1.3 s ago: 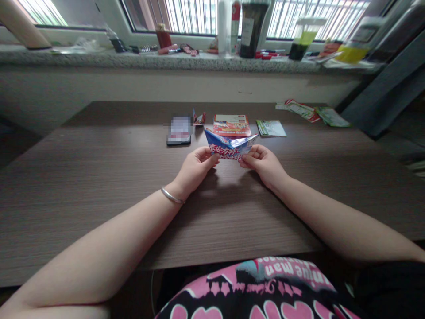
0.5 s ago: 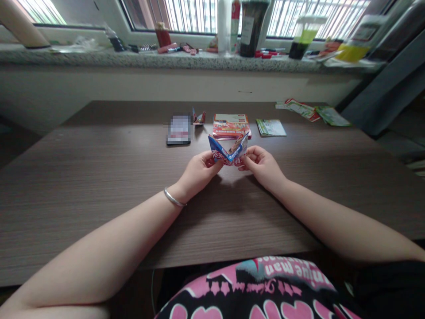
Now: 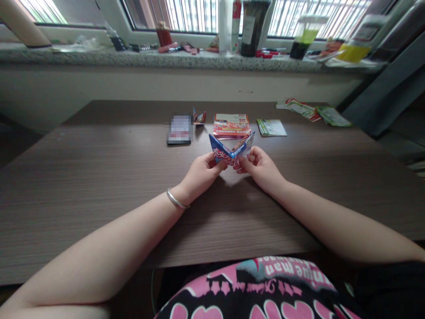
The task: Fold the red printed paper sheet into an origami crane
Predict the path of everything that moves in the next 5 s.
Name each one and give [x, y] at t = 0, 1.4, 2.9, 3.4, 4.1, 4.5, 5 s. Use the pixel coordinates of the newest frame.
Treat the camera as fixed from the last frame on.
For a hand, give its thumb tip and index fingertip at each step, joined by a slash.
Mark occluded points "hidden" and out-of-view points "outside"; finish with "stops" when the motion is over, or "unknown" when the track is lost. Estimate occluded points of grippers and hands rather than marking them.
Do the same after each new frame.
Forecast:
blue and red printed folded origami paper: [232, 155] [231, 157] [231, 163] [231, 166] stops
right hand: [238, 158]/[243, 157] [234, 164]/[240, 165] [239, 163]/[241, 163] [238, 165]/[238, 163] [236, 166]/[240, 165] [235, 167]/[237, 168] [234, 166]/[235, 165]

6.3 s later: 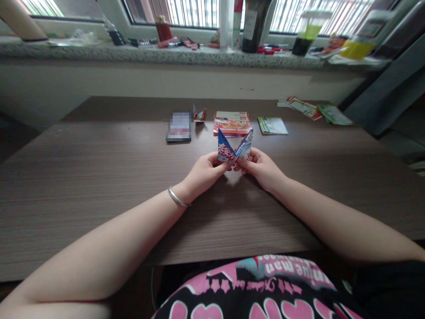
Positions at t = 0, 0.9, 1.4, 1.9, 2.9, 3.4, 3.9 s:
blue and red printed folded origami paper: [234, 155] [234, 153] [235, 155] [235, 156] [232, 161] stops
right hand: [235, 159]/[236, 157] [234, 160]/[238, 157] [234, 165]/[235, 156] [235, 169]/[233, 158] [233, 161]/[236, 164] [232, 162]/[241, 159] [235, 158]/[240, 157]

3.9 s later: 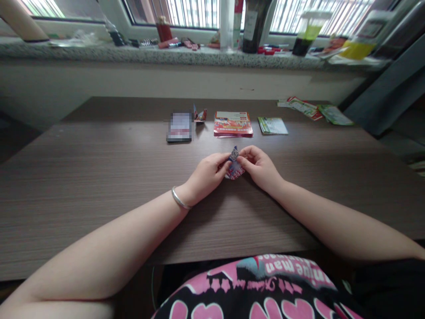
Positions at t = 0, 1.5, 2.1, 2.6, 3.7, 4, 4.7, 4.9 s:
left hand: [231, 165]/[236, 161] [228, 175]/[234, 174] [225, 178]/[235, 166] [226, 182]/[237, 174] [223, 180]/[238, 175] [220, 181]/[237, 176] [220, 181]/[236, 175] [218, 181]/[235, 170]
right hand: [236, 159]/[241, 158] [233, 175]/[232, 158] [241, 171]/[237, 170] [243, 173]/[236, 173] [239, 171]/[230, 162] [237, 167]/[232, 156] [238, 161]/[236, 147] [239, 160]/[235, 148]

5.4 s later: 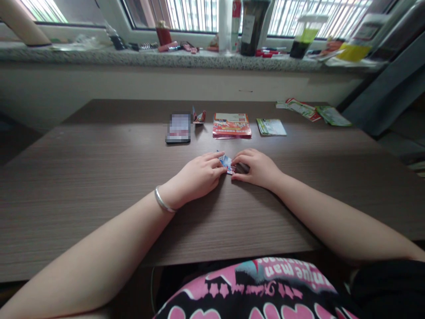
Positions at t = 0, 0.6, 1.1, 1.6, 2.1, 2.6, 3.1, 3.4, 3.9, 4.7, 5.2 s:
blue and red printed folded origami paper: [227, 164] [226, 166] [227, 168] [228, 170] [228, 169] [228, 172] [230, 173] stops
left hand: [220, 176]/[228, 171] [218, 168]/[219, 166] [221, 171]/[218, 171] [221, 170]/[219, 169] [221, 170]/[223, 166] [220, 171]/[220, 170] [219, 172]/[218, 172] [216, 170]/[214, 171] [211, 170]/[209, 173] [218, 169]/[214, 172] [217, 170]/[215, 172]
right hand: [232, 177]/[233, 167] [236, 170]/[233, 170] [236, 172]/[235, 171] [236, 168]/[237, 169] [236, 169]/[231, 164] [231, 173]/[232, 172] [234, 171]/[237, 174] [235, 172]/[239, 173] [245, 172]/[245, 173] [244, 170]/[245, 171] [247, 170]/[248, 173]

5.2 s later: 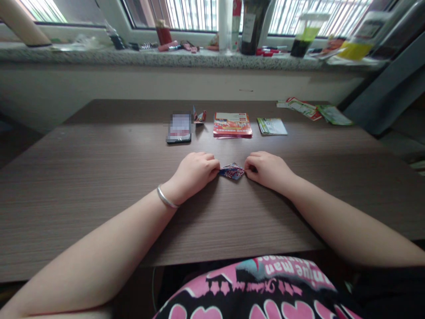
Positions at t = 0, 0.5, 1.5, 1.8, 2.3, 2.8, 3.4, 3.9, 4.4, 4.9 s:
left hand: [218, 170]/[215, 171] [218, 171]/[218, 171] [224, 165]/[225, 165] [224, 172]/[225, 172] [220, 174]/[225, 176] [220, 177]/[228, 178] [219, 173]/[227, 174] [226, 180]/[231, 165] [227, 175]/[231, 168] [226, 177]/[231, 169]
right hand: [248, 170]/[249, 173] [243, 171]/[244, 171] [238, 169]/[238, 169] [238, 171]/[238, 172] [239, 172]/[239, 174] [245, 172]/[244, 176] [247, 172]/[241, 175] [241, 174]/[236, 171] [237, 175]/[234, 173] [236, 174]/[229, 165]

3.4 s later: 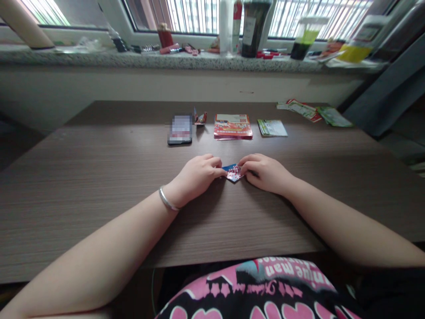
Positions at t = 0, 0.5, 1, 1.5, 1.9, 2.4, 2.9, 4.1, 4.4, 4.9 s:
left hand: [220, 174]/[228, 175] [227, 182]/[232, 167] [228, 177]/[232, 169] [227, 178]/[232, 170] [227, 183]/[234, 177] [225, 179]/[223, 180] [223, 174]/[218, 176] [227, 172]/[225, 167] [226, 172]/[226, 171] [224, 173]/[225, 173]
right hand: [248, 173]/[241, 176] [241, 176]/[237, 172] [238, 176]/[234, 174] [237, 176]/[230, 166] [234, 175]/[232, 166] [238, 169]/[234, 167] [234, 173]/[234, 158] [235, 173]/[236, 171] stops

